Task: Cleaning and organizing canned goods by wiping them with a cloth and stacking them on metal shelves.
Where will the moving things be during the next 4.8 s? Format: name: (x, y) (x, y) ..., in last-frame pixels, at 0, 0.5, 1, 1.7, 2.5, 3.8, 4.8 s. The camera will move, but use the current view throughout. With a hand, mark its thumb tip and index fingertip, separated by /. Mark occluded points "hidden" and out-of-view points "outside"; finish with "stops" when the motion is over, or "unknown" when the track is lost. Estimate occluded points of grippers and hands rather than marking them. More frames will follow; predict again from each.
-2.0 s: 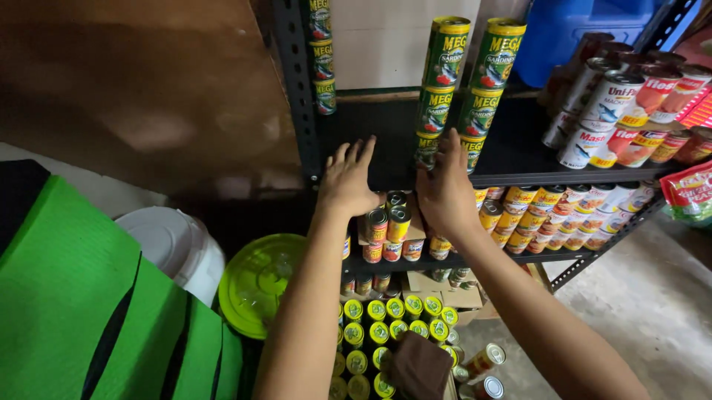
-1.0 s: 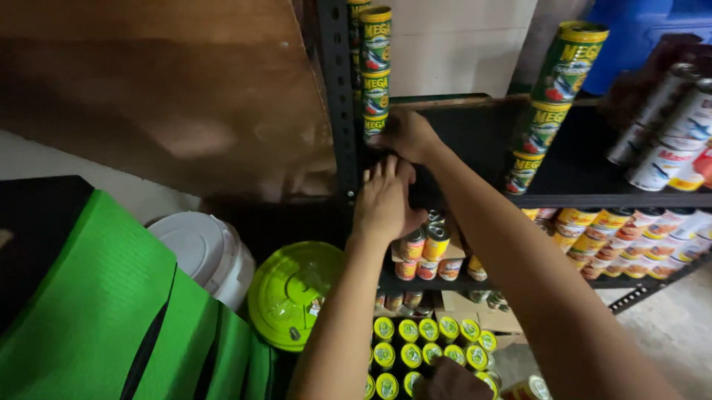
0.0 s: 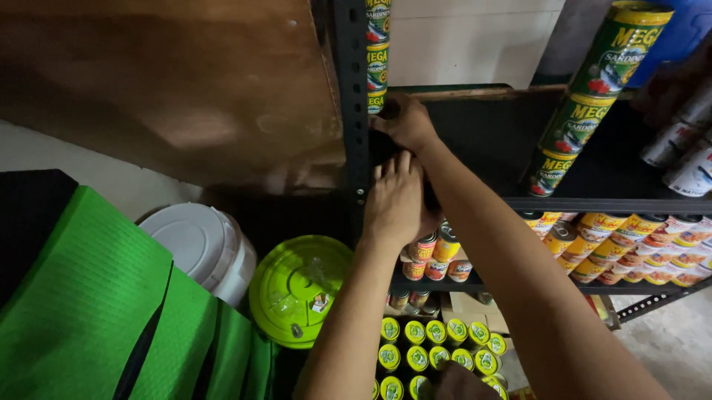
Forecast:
stack of three green Mega sardine cans: (587, 106) (587, 106) (587, 106) (587, 106) (552, 111) (390, 67) (389, 68)
left hand: (437, 208)/(418, 169) (439, 212)/(415, 166) (437, 213)/(414, 166) (446, 210)/(434, 162) (451, 256)/(454, 197) (460, 254)/(447, 197) (451, 253)/(446, 193)
right hand: (371, 123)/(380, 100) (368, 125)/(381, 103) (369, 124)/(382, 101) (442, 167)/(449, 133) (526, 179)/(538, 156) (383, 146)/(400, 118) (383, 145)/(397, 123)

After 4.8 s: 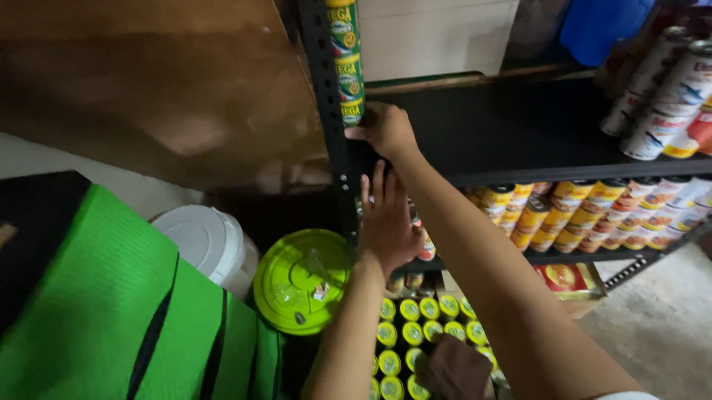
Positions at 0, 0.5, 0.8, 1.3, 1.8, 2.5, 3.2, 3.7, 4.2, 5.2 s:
brown cloth: (456, 370) (456, 370) (449, 363) (458, 372) (487, 366) (510, 389) (552, 362) (556, 354) (477, 362) outside
green Mega sardine can with yellow lid: hidden hidden hidden hidden hidden hidden hidden (467, 362) (458, 378) (432, 364)
left hand: (418, 225)/(406, 170) (416, 213)/(394, 152) (420, 227)/(416, 233) (440, 361)/(443, 331) (492, 385)/(467, 335) (497, 385)/(480, 345) outside (466, 379)/(456, 356) (440, 363)/(461, 357) (419, 361)/(448, 352)
right hand: (349, 135)/(360, 114) (451, 228)/(454, 222) (460, 352)/(465, 328) (452, 361)/(453, 340) (501, 370)/(494, 346) (521, 378)/(510, 370) (572, 344)/(544, 333) (557, 353)/(558, 322) (469, 393)/(458, 345) outside/(433, 385)

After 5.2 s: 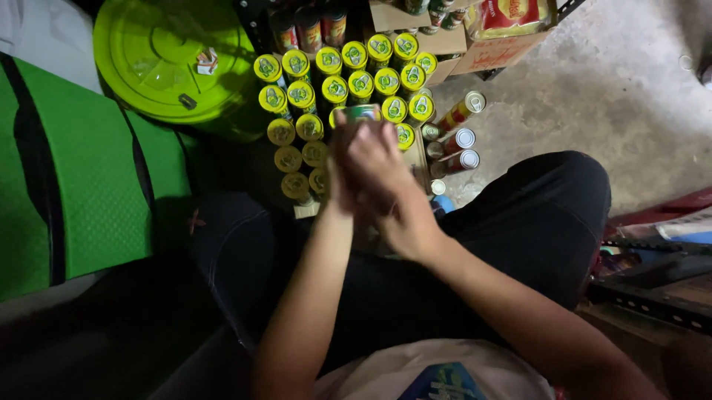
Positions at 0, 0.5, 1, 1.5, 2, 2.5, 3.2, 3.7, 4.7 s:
brown cloth: (365, 161) (467, 150) (516, 73) (489, 88) (488, 125) (481, 116) (438, 134) (437, 140) (432, 139)
green Mega sardine can with yellow lid: (360, 124) (432, 159) (492, 94) (464, 110) (462, 137) (434, 130) (411, 107) (409, 125) (407, 163)
left hand: (345, 122)/(378, 109) (389, 163)/(403, 151) (420, 308)/(420, 300) (436, 289)/(437, 286) (436, 199)/(439, 201) (433, 127)/(431, 116) (400, 122)/(424, 104) (384, 122)/(420, 115) (374, 130)/(409, 117)
right hand: (374, 188)/(362, 139) (433, 161)/(448, 113) (503, 88)/(491, 73) (475, 103)/(456, 94) (466, 136)/(458, 115) (460, 138)/(463, 86) (446, 168)/(434, 126) (451, 165)/(430, 132) (436, 170)/(422, 137)

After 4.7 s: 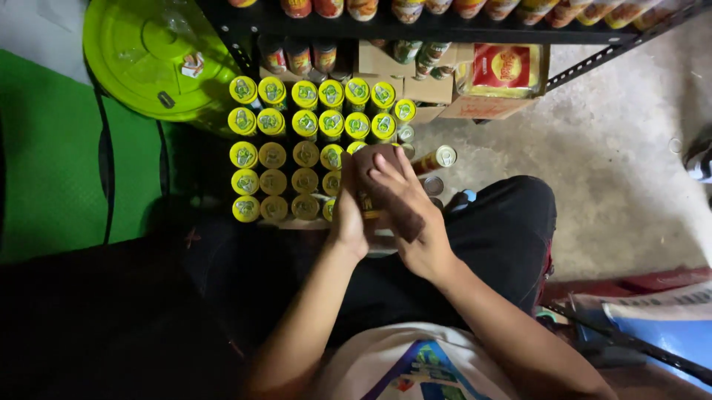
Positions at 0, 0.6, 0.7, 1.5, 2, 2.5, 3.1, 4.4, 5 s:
brown cloth: (386, 187) (419, 181) (419, 180) (415, 171) (345, 201) (351, 219) (402, 222) (390, 247) (383, 250)
green Mega sardine can with yellow lid: (370, 200) (385, 177) (384, 174) (385, 169) hidden hidden (337, 188) (344, 194) (339, 204)
left hand: (341, 163)/(381, 154) (363, 149)/(384, 137) (366, 144)/(388, 138) (366, 140)/(382, 131) (319, 171)/(352, 156) (323, 178)/(368, 169) (308, 178)/(344, 170) (326, 191)/(346, 178) (320, 199)/(336, 185)
right hand: (387, 216)/(375, 183) (412, 196)/(405, 165) (412, 193)/(407, 165) (406, 191)/(408, 154) (351, 231)/(339, 197) (347, 242)/(338, 205) (379, 221)/(396, 203) (356, 250)/(365, 230) (353, 252)/(364, 234)

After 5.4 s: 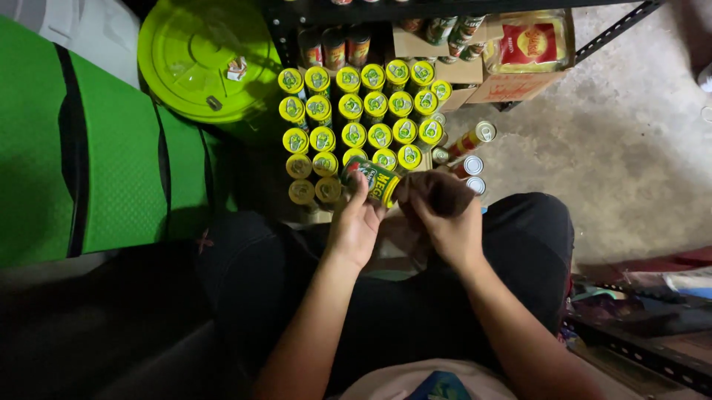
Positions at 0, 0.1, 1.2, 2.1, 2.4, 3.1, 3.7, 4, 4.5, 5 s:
brown cloth: (436, 197) (424, 210) (415, 196) (439, 183) (423, 181) (428, 184) (438, 151) (395, 132) stops
green Mega sardine can with yellow lid: (373, 181) (372, 179) (375, 174) (358, 163) (387, 170) (389, 188) (350, 157) (349, 153) (381, 159) (410, 140)
left hand: (358, 179)/(365, 166) (357, 178)/(366, 166) (357, 170)/(384, 163) (360, 168)/(355, 147) (393, 185)/(388, 146) (400, 195)/(395, 159) (330, 159)/(343, 142) (320, 161)/(340, 133) (374, 179)/(364, 152) (394, 166)/(384, 129)
right hand: (407, 200)/(414, 189) (402, 206)/(407, 193) (392, 199)/(402, 181) (407, 187)/(419, 177) (402, 187)/(403, 167) (421, 184)/(408, 166) (448, 126)/(439, 112) (425, 127)/(441, 96) (398, 182)/(393, 150) (408, 159)/(409, 122)

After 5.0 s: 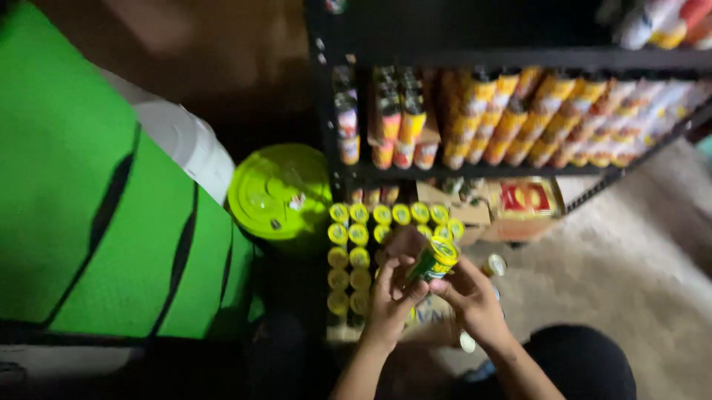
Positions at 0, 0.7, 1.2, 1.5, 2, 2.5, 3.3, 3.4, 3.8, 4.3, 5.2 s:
green Mega sardine can with yellow lid: (434, 261) (384, 24) (350, 12) (348, 11) (344, 17) (345, 12) (348, 16) (348, 16) (348, 16) hidden hidden
left hand: (423, 285)/(413, 259) (358, 73)/(315, 42) (353, 76)/(318, 59) (351, 76)/(313, 57) (348, 82)/(321, 65) (349, 77)/(332, 59) (347, 76)/(321, 55) (344, 78)/(315, 55) (346, 121)/(319, 92) (365, 278)/(371, 266) (403, 295)/(405, 279)
right hand: (433, 280)/(431, 254) (376, 52)/(385, 13) (343, 48)/(355, 21) (339, 46)/(352, 18) (339, 57)/(350, 25) (339, 49)/(350, 22) (393, 40)/(394, 13) (412, 89)/(414, 60) (465, 267)/(467, 255) (429, 289)/(427, 279) (402, 323)/(418, 317)

